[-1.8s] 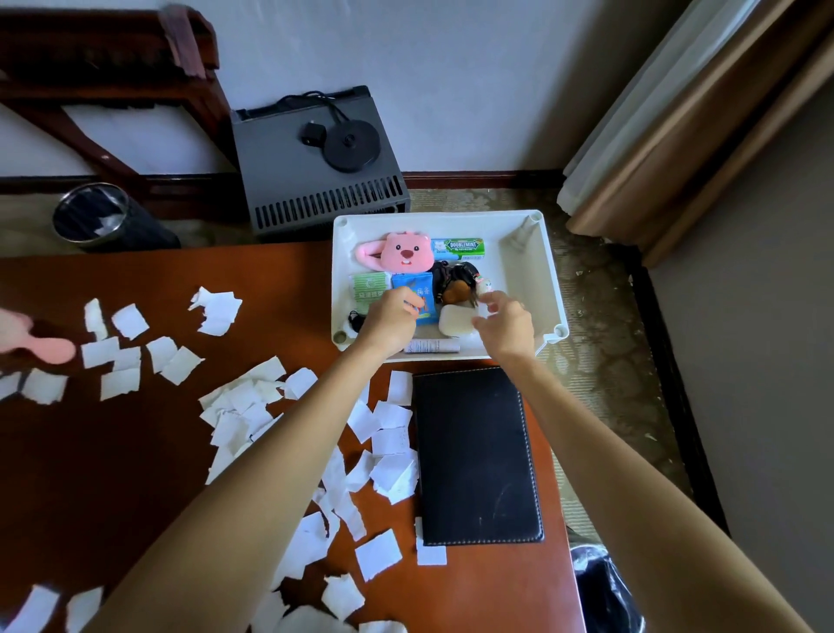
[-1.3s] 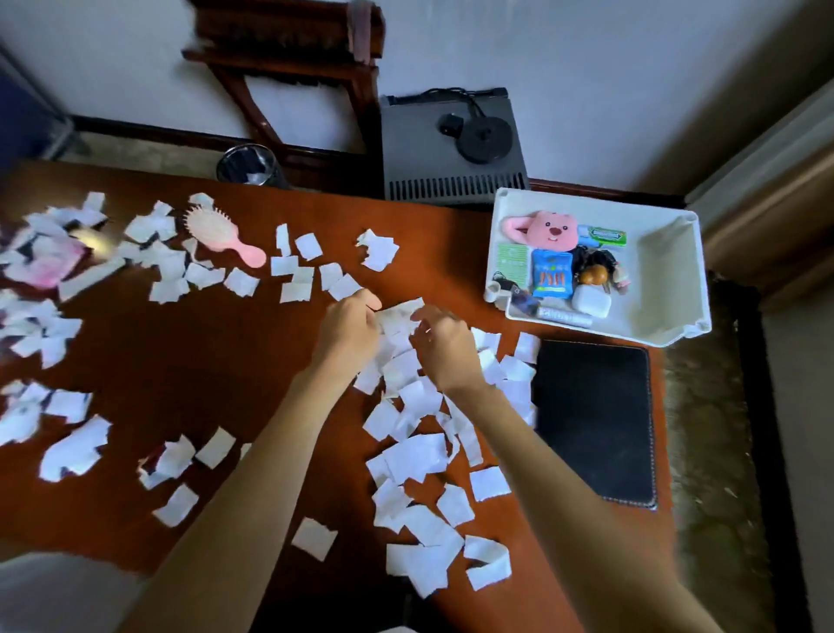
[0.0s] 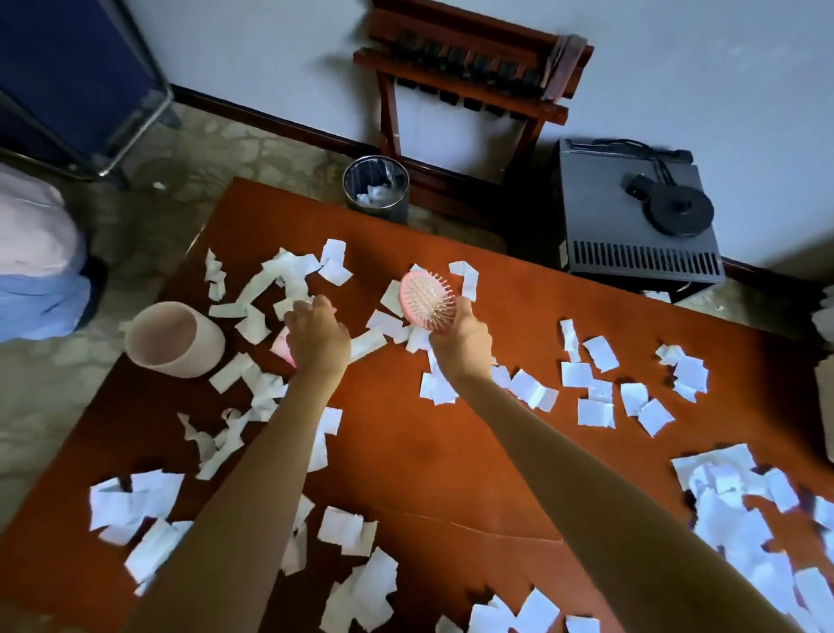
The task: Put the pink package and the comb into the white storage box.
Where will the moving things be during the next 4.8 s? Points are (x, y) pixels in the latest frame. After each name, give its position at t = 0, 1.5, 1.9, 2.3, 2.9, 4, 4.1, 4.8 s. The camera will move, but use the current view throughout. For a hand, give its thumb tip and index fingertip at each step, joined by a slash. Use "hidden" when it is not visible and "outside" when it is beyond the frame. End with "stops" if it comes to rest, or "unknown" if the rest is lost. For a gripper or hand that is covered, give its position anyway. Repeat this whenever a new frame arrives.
pink hairbrush: (430, 303) outside outside outside outside stops
pink package: (285, 343) outside outside outside outside outside outside outside
left hand: (332, 319)/(320, 302) outside/(833, 463) outside outside outside outside outside outside
right hand: (442, 329)/(451, 308) outside outside outside outside outside outside outside

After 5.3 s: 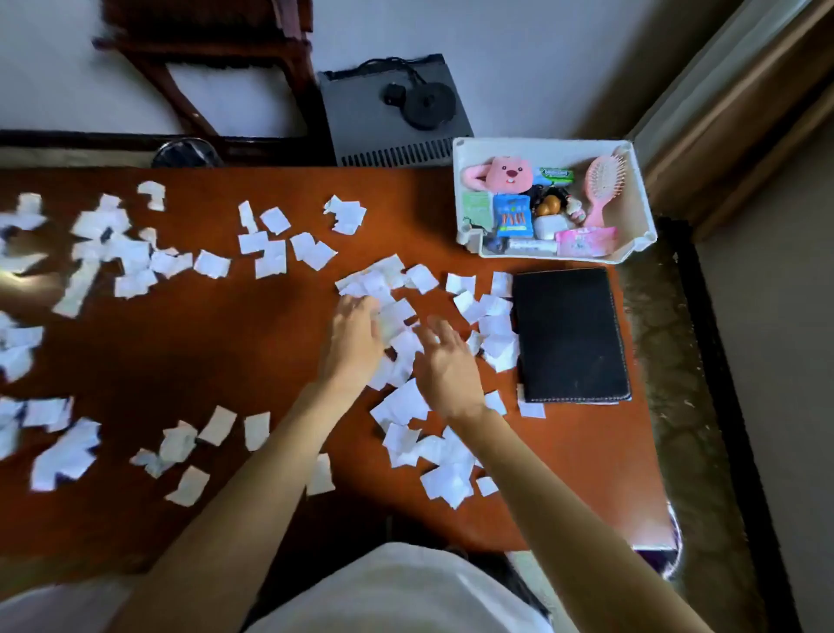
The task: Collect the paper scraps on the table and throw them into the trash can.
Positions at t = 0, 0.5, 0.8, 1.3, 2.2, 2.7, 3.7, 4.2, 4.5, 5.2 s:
handful of paper scraps: hidden hidden hidden (403, 411) (409, 399) (434, 383) (800, 587) (680, 541) (649, 527) (629, 533)
left hand: (367, 312)/(373, 296) (228, 467)/(207, 428) (270, 463)/(267, 421) (385, 441)/(373, 399) (348, 420)/(345, 386) (368, 389)/(366, 372) (770, 568)/(771, 576) (665, 530)/(658, 536) (637, 518)/(626, 511) (641, 511)/(640, 495)
right hand: (431, 374)/(420, 342) (281, 490)/(278, 443) (333, 470)/(321, 426) (445, 418)/(431, 384) (436, 413)/(447, 405) (489, 382)/(485, 371) (811, 578)/(796, 585) (686, 554)/(681, 565) (662, 540)/(654, 534) (669, 553)/(663, 538)

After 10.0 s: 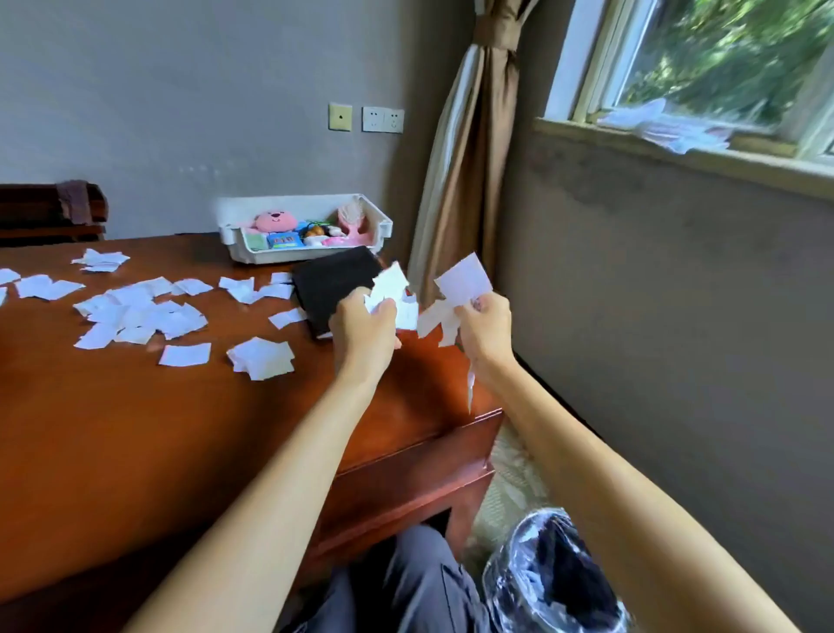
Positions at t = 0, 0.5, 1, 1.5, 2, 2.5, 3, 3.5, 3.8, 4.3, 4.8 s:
handful of paper scraps: (427, 298) (615, 436) (588, 539) (552, 584) (544, 597) stops
left hand: (381, 292)/(375, 285) (591, 432)/(597, 443) (572, 513)/(562, 508) (546, 545)/(548, 545) (531, 538)/(540, 537) (533, 521)/(537, 524) (551, 393)/(554, 388) (271, 335)/(277, 320) (137, 349)/(130, 316) (115, 339)/(124, 316) (128, 343)/(83, 317)
right hand: (466, 312)/(476, 320) (650, 462)/(665, 472) (632, 556)/(638, 555) (578, 564)/(570, 574) (572, 539)/(568, 548) (587, 560)/(584, 554) (601, 439)/(595, 430) (365, 339)/(362, 333) (211, 363)/(240, 307) (152, 355)/(167, 307) (187, 353)/(209, 311)

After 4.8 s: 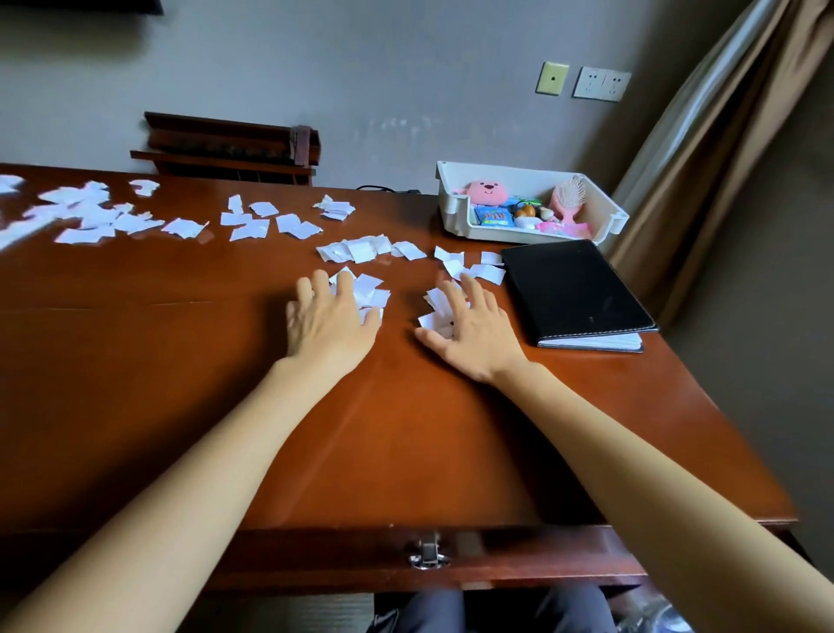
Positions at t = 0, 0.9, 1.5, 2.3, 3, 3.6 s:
handful of paper scraps: (401, 303) (442, 294) outside outside outside outside
left hand: (373, 303)/(341, 268) (383, 271)/(382, 261) (776, 411)/(817, 442) (765, 632)/outside outside (723, 628)/(723, 631)
right hand: (417, 325)/(437, 285) (486, 288)/(502, 318) outside outside outside outside

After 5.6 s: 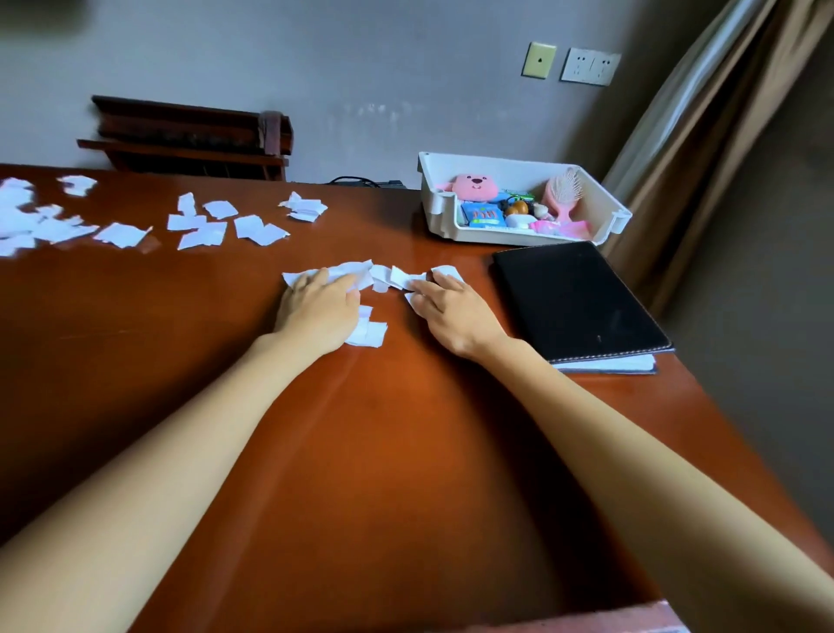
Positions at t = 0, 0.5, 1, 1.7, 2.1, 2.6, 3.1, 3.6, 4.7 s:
handful of paper scraps: (378, 281) (398, 370) (396, 358) (432, 328) (497, 334) (516, 371) (505, 373) (457, 368) outside
right hand: (413, 294)/(407, 287) (428, 385)/(454, 339) (427, 374)/(441, 350) (509, 337)/(524, 371) (549, 365)/(548, 339) (509, 428)/(512, 372) (552, 385)/(542, 379) (475, 394)/(483, 383) outside

